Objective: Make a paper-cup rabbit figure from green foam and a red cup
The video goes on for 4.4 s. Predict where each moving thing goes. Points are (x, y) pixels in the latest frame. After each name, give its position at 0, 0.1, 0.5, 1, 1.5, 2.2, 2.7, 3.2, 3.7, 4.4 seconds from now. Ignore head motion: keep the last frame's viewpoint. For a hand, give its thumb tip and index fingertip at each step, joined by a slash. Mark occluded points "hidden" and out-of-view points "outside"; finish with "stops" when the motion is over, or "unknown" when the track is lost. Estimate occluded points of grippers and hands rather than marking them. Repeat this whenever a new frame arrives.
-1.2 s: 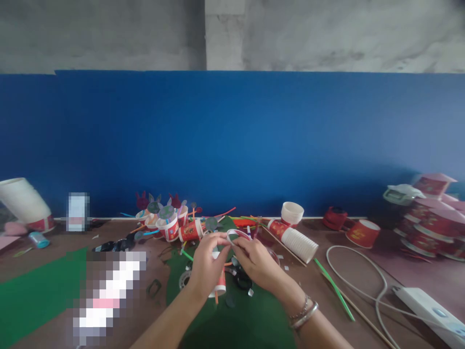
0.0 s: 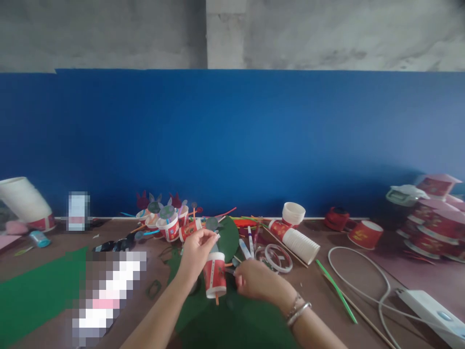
small grey-green foam circle: (232, 302) (232, 302) (231, 287) (230, 270) (230, 253) (229, 254) (229, 248) (231, 247) (232, 251) (228, 245)
left hand: (218, 236)/(217, 239) (218, 236)/(217, 239) (219, 236)/(216, 237) (227, 246)/(220, 240) (230, 253)/(226, 247) (231, 252)/(224, 255) (231, 246)/(226, 250) (232, 248)/(230, 254) (234, 249)/(232, 255) (228, 245)/(229, 249)
right hand: (246, 281)/(241, 282) (241, 295)/(234, 291) (239, 291)/(234, 296) (239, 250)/(233, 256) (236, 259)/(228, 260) (236, 258)/(229, 261) (234, 247)/(231, 251) (233, 242)/(237, 254) (233, 241)/(239, 256) (233, 245)/(229, 247)

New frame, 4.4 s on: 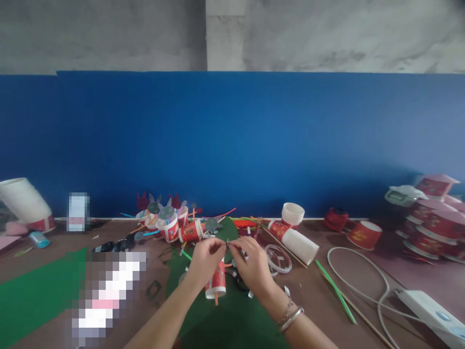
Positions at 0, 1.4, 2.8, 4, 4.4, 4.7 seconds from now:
left hand: (228, 246)/(229, 249) (229, 249)/(229, 252) (229, 255)/(228, 260) (229, 251)/(228, 255) stops
right hand: (233, 245)/(229, 248) (236, 245)/(231, 249) (232, 249)/(235, 255) (234, 243)/(236, 251) (234, 246)/(229, 249) (233, 246)/(228, 252)

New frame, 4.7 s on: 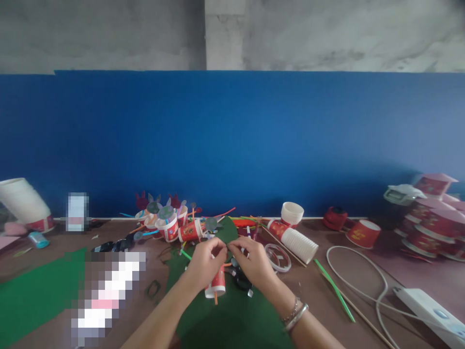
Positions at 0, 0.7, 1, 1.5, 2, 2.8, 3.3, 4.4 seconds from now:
small grey-green foam circle: (227, 247) (227, 248) (228, 249) (223, 247) (225, 252) (227, 254) (219, 234) (217, 254)
left hand: (225, 250)/(227, 256) (225, 251)/(227, 257) (227, 251)/(229, 257) (224, 249)/(225, 255) (222, 246)/(219, 250) (224, 251)/(222, 254) (221, 236)/(221, 241) (215, 258)/(216, 250)
right hand: (232, 246)/(227, 251) (232, 247)/(227, 252) (233, 248)/(229, 254) (245, 245)/(242, 251) (235, 251)/(230, 250) (229, 255)/(228, 252) (236, 244)/(235, 238) (223, 256)/(222, 254)

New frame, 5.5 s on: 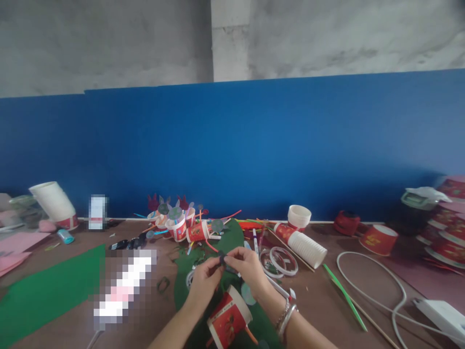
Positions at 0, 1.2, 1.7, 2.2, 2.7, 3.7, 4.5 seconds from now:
red paper cup rabbit figure with straws: (229, 318) (219, 286) (229, 291) (233, 293) (235, 292) (234, 290) (230, 291)
small grey-green foam circle: (222, 258) (193, 248) (205, 250) (212, 260) (216, 259) (215, 257) hidden
left hand: (225, 266)/(229, 260) (197, 249)/(199, 254) (208, 252)/(210, 257) (212, 254)/(212, 263) (215, 256)/(216, 260) (217, 257)/(217, 261) (219, 258)/(218, 265)
right hand: (225, 258)/(227, 260) (231, 279)/(232, 261) (231, 279)/(236, 273) (234, 282)/(240, 275) (228, 278)/(238, 269) (227, 279)/(237, 265) (235, 259)/(231, 263)

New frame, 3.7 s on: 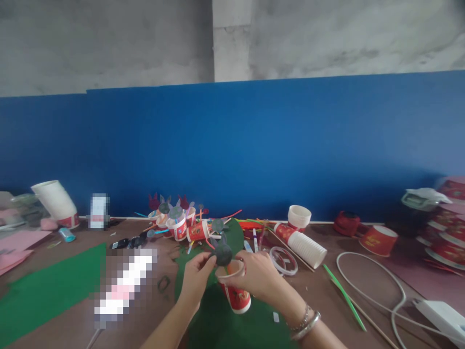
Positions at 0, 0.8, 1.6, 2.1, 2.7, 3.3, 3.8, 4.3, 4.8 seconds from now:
red paper cup rabbit figure with straws: (235, 288) (233, 289) (228, 269) (231, 263) (237, 272) (228, 255) (236, 253) stops
small grey-green foam circle: (215, 256) hidden (200, 238) (204, 232) (220, 234) (199, 230) (218, 226) stops
left hand: (217, 256)/(218, 260) (219, 258)/(218, 264) (229, 268)/(221, 244) (237, 259)/(229, 245) (247, 278)/(237, 244) (222, 250)/(221, 244) (219, 243)/(221, 246) (221, 247)/(221, 250) (221, 246)/(222, 239)
right hand: (227, 278)/(237, 264) (235, 258)/(232, 262) (238, 241)/(238, 249) (241, 237)/(238, 237) (242, 255)/(249, 262) (226, 253)/(226, 247) (235, 250)/(234, 238) stops

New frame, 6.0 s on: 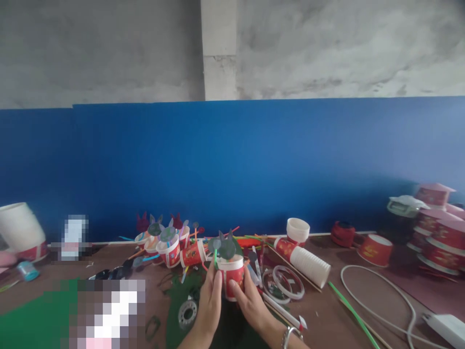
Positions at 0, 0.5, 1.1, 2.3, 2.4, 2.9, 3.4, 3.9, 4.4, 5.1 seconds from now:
red paper cup rabbit figure with straws: (232, 277) (221, 278) (225, 278) (232, 284) (232, 285) (218, 276) (224, 279) (224, 279) (226, 280) (229, 282)
small grey-green foam circle: (216, 243) (204, 244) (211, 244) (213, 248) (213, 248) (197, 251) (204, 250) (204, 250) (212, 249) (214, 251)
left hand: (223, 274)/(220, 260) (227, 275)/(215, 257) (233, 286)/(217, 258) (241, 296)/(214, 259) (242, 296)/(214, 259) (229, 275)/(213, 258) (233, 280)/(214, 258) (234, 278)/(216, 258) (238, 288)/(217, 257) (240, 292)/(218, 259)
right hand: (232, 281)/(231, 261) (238, 269)/(237, 268) (238, 263)/(240, 270) (237, 269)/(236, 265) (236, 270)/(235, 268) (235, 269)/(237, 270) (236, 268)/(238, 277) (237, 271)/(239, 275) (238, 277)/(241, 279) (241, 285)/(241, 270)

